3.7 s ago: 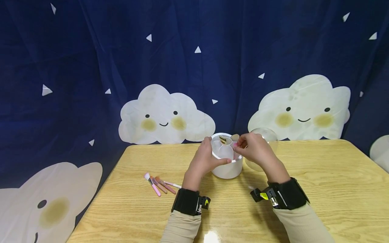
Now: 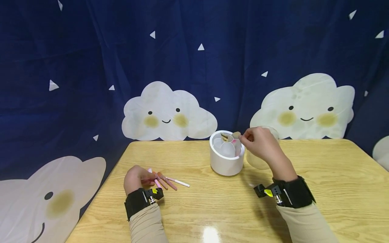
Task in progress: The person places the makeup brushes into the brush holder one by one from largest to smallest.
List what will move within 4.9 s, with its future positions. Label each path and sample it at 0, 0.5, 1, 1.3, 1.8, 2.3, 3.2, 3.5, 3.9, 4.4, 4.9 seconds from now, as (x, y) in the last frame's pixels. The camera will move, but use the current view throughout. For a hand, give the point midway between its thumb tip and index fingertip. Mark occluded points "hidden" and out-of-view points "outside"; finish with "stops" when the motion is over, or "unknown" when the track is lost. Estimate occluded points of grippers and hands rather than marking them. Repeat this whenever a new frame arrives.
pink makeup brush with pale bristles: hidden hidden hidden (157, 159) (184, 143) (216, 137) (227, 137) (238, 132) (241, 137) (238, 140) (239, 142)
right hand: (244, 140) (244, 141) (244, 141) (244, 141) (242, 140) (228, 136) (229, 136) (239, 132) (242, 134) (240, 138) (240, 141)

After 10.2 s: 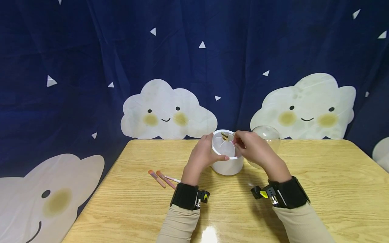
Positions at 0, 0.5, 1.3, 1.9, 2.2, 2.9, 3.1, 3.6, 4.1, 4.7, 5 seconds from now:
orange-tipped flat makeup brush: (157, 179) (157, 179) (157, 179) (157, 179) (157, 179) (157, 179) (158, 180) (158, 180) (161, 167) (165, 149) (180, 138)
left hand: (223, 145) (222, 146) (220, 147) (219, 146) (205, 144) (151, 175) (154, 177) (165, 179) unknown
right hand: (237, 144) (240, 139) (242, 138) (242, 139) (242, 139) (242, 139) (241, 140) (241, 140) (241, 141) (240, 141) (238, 140)

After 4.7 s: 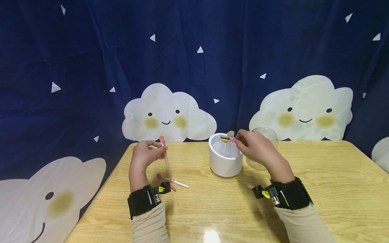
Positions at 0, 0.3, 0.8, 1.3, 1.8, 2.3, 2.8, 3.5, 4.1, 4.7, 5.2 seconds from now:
orange-tipped flat makeup brush: (165, 151) (179, 140) (210, 142) (219, 142) (236, 133) (240, 132) (240, 133) (240, 133) (238, 136) (236, 140) (236, 143)
left hand: (166, 149) (182, 139) (212, 141) (219, 141) (212, 139) (217, 143) (219, 145) (221, 146) stops
right hand: (238, 142) (235, 142) (219, 143) (221, 145) (237, 135) (241, 133) (242, 133) (241, 133) (241, 134) (237, 138) (238, 141)

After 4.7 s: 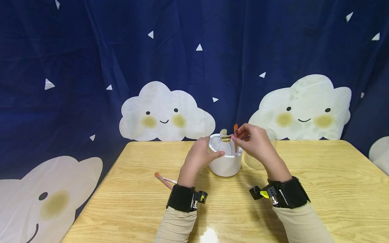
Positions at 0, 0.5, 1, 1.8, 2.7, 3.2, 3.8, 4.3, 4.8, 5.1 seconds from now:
orange-tipped flat makeup brush: (236, 140) (235, 143) (235, 143) (234, 146) (234, 147) (237, 148) (237, 149) (233, 149) stops
left hand: (221, 146) (221, 147) (220, 147) (220, 147) (220, 148) (220, 148) (220, 147) (220, 147) (219, 146) (214, 143)
right hand: (237, 137) (237, 140) (237, 142) (236, 146) (236, 149) (239, 142) (242, 148) (239, 145) stops

